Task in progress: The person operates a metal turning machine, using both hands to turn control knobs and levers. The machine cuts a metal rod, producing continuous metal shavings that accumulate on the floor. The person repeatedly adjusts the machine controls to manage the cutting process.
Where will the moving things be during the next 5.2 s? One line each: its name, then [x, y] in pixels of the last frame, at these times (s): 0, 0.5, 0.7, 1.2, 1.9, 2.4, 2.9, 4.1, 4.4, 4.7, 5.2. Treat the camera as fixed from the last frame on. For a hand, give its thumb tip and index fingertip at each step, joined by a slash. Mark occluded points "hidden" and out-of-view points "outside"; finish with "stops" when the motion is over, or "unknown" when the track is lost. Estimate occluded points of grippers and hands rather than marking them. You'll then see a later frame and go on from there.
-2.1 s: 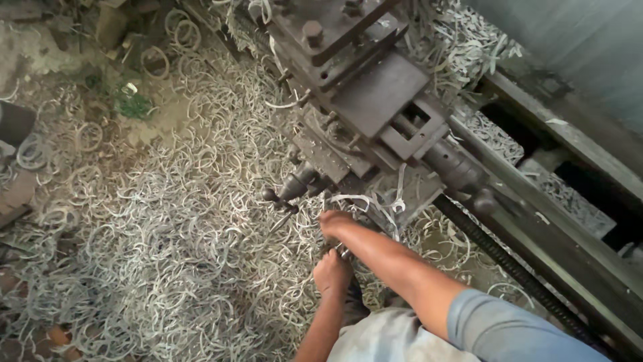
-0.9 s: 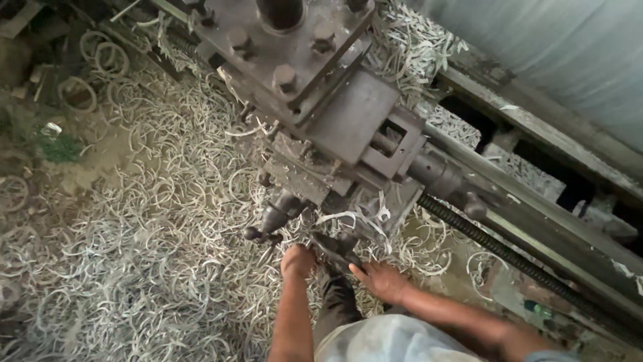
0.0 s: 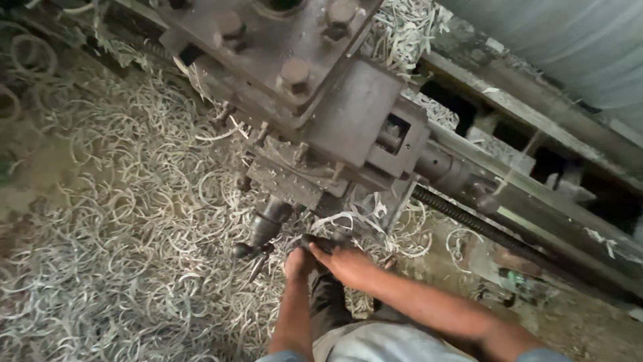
dark metal lathe handwheel: [328, 248] [328, 245] [330, 246] [334, 265] [335, 269] [342, 269] [344, 263] [345, 267] [349, 270] [343, 265] [343, 251]
left hand: [318, 256]/[308, 255] [335, 257]/[335, 243] [341, 264]/[338, 250] [347, 282]/[333, 273] [355, 291]/[348, 274] [367, 300]/[361, 292] [364, 298]/[356, 293] [330, 279]/[324, 280] [321, 273]/[313, 274] [322, 264]/[312, 266] [326, 251]/[320, 255]
right hand: [337, 264]/[313, 245] [302, 241]/[320, 247] [301, 245]/[315, 245] [316, 269]/[312, 262] [342, 288]/[320, 270] [363, 289]/[342, 276] [327, 270]/[321, 257] [341, 279]/[335, 264] [388, 296]/[370, 281] [371, 285]/[356, 274] [365, 272]/[339, 248]

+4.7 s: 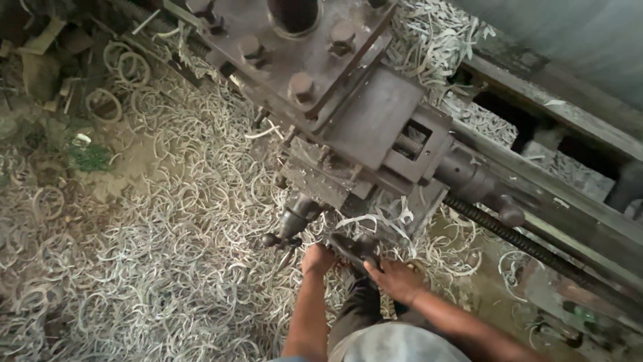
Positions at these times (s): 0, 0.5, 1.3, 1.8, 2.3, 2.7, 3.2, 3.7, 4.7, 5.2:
dark metal lathe handwheel: [354, 253] [354, 240] [362, 242] [357, 252] [357, 245] [350, 252] [354, 255] [350, 256] [356, 252] [356, 246]
left hand: [333, 251]/[326, 252] [340, 240]/[336, 244] [357, 256]/[348, 245] [367, 274]/[360, 263] [376, 279]/[373, 274] [374, 287]/[370, 276] [375, 294]/[373, 290] [364, 288]/[357, 288] [347, 277]/[343, 278] [336, 264]/[331, 263]
right hand: [380, 276]/[365, 263] [370, 260]/[345, 233] [334, 243]/[344, 246] [328, 246]/[336, 250] [330, 237]/[331, 235] [363, 277]/[345, 256] [358, 273]/[338, 252] [323, 246]/[330, 249] [353, 274]/[344, 256] [360, 264]/[339, 241]

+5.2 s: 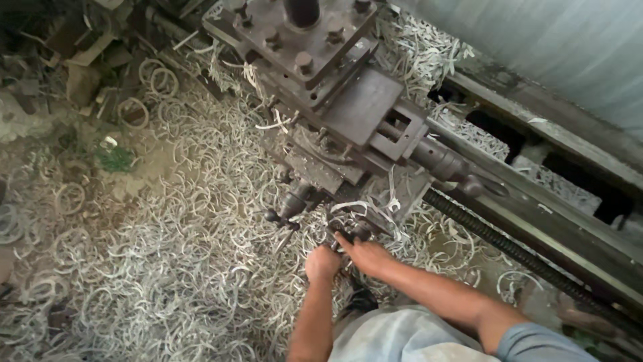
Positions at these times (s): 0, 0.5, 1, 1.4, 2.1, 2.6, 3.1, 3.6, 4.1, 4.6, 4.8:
dark metal lathe handwheel: [354, 239] [360, 242] [359, 247] [355, 243] [359, 239] [353, 241] [350, 237] [349, 250] stops
left hand: [334, 255]/[329, 255] [336, 246]/[330, 245] [335, 243]/[330, 247] [337, 244]/[334, 247] [352, 250]/[345, 243] [360, 260]/[357, 255] [370, 270]/[365, 273] [374, 293]/[366, 286] [365, 288]/[357, 290] [361, 284]/[355, 286] [360, 281]/[354, 282]
right hand: [356, 255]/[338, 233] [389, 270]/[372, 252] [378, 271]/[362, 254] [373, 260]/[349, 238] [336, 234]/[348, 244] [328, 237]/[335, 238] [326, 236]/[325, 231] [353, 267]/[335, 248] [328, 249]/[324, 238] [324, 241]/[332, 244] [325, 242]/[332, 245]

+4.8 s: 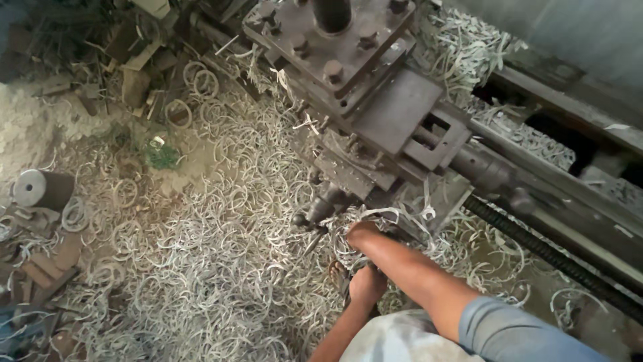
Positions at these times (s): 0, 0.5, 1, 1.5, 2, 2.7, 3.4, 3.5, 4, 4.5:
dark metal lathe handwheel: [376, 239] [381, 242] [364, 202] [380, 257] [378, 251] [375, 260] stops
left hand: [383, 271]/[377, 272] [385, 271]/[380, 272] [391, 246]/[392, 233] [360, 263]/[353, 263] [399, 254]/[397, 250] [401, 293]/[398, 281] [371, 288]/[353, 248] [371, 290]/[352, 250] [362, 281]/[349, 243] [359, 271]/[351, 240]
right hand: [349, 232]/[356, 234] [351, 234]/[356, 233] [364, 211]/[358, 199] [456, 175]/[479, 146] [456, 162]/[477, 131] [441, 283]/[434, 271] [391, 282]/[374, 262] [388, 283]/[372, 262] [385, 276]/[367, 251] [363, 266]/[356, 249]

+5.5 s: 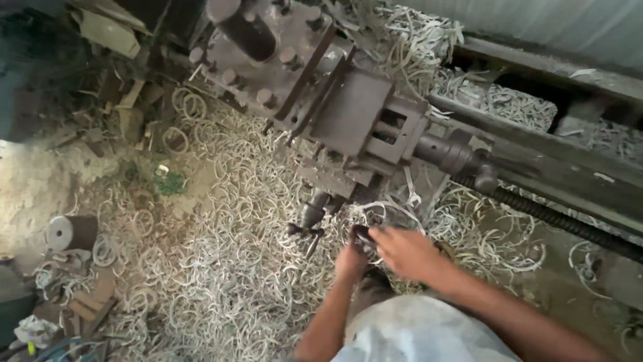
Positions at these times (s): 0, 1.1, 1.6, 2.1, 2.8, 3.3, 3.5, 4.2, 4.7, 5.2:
dark metal lathe handwheel: [374, 241] [387, 228] [379, 219] [386, 219] [385, 215] [380, 216] [383, 221] [372, 228] [375, 236] [383, 228]
left hand: [363, 251]/[350, 228] [365, 229]/[360, 227] [356, 217]/[351, 216] [362, 221]/[360, 225] [359, 214]/[356, 218] [356, 214]/[350, 214] [398, 234]/[393, 217] [400, 259]/[393, 256] [391, 258]/[380, 250] [372, 239]/[367, 243]
right hand: [379, 249]/[372, 229] [403, 117]/[416, 91] [393, 99]/[405, 79] [387, 96]/[402, 73] [389, 87]/[399, 66] [377, 85]/[389, 61] [371, 89]/[383, 64] [379, 128]/[401, 97] [414, 237]/[412, 225] [434, 242]/[433, 231]

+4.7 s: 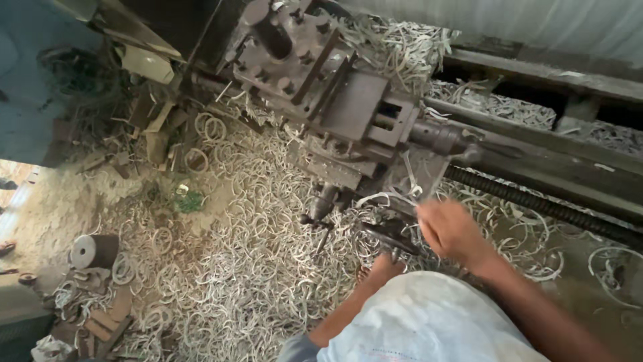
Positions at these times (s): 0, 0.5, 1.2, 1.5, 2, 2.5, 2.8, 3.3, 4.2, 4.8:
dark metal lathe handwheel: [390, 237] [398, 231] [398, 229] [395, 216] [400, 220] [401, 219] [398, 219] [395, 215] [406, 211] [399, 211]
left hand: [406, 259]/[395, 252] [387, 241]/[383, 246] [373, 229]/[370, 229] [381, 249]/[366, 233] [380, 237]/[363, 219] [379, 223]/[372, 224] [381, 224]/[375, 223] [389, 227]/[378, 214] [416, 237]/[405, 226] [419, 238]/[413, 229]
right hand: [425, 225]/[423, 213] [446, 235]/[445, 224] [426, 256]/[423, 230] [422, 229]/[422, 222] [422, 234]/[423, 224] [416, 234]/[417, 217] [409, 232]/[415, 216] [419, 229]/[400, 209] [381, 209]/[383, 209] [376, 215]/[373, 205]

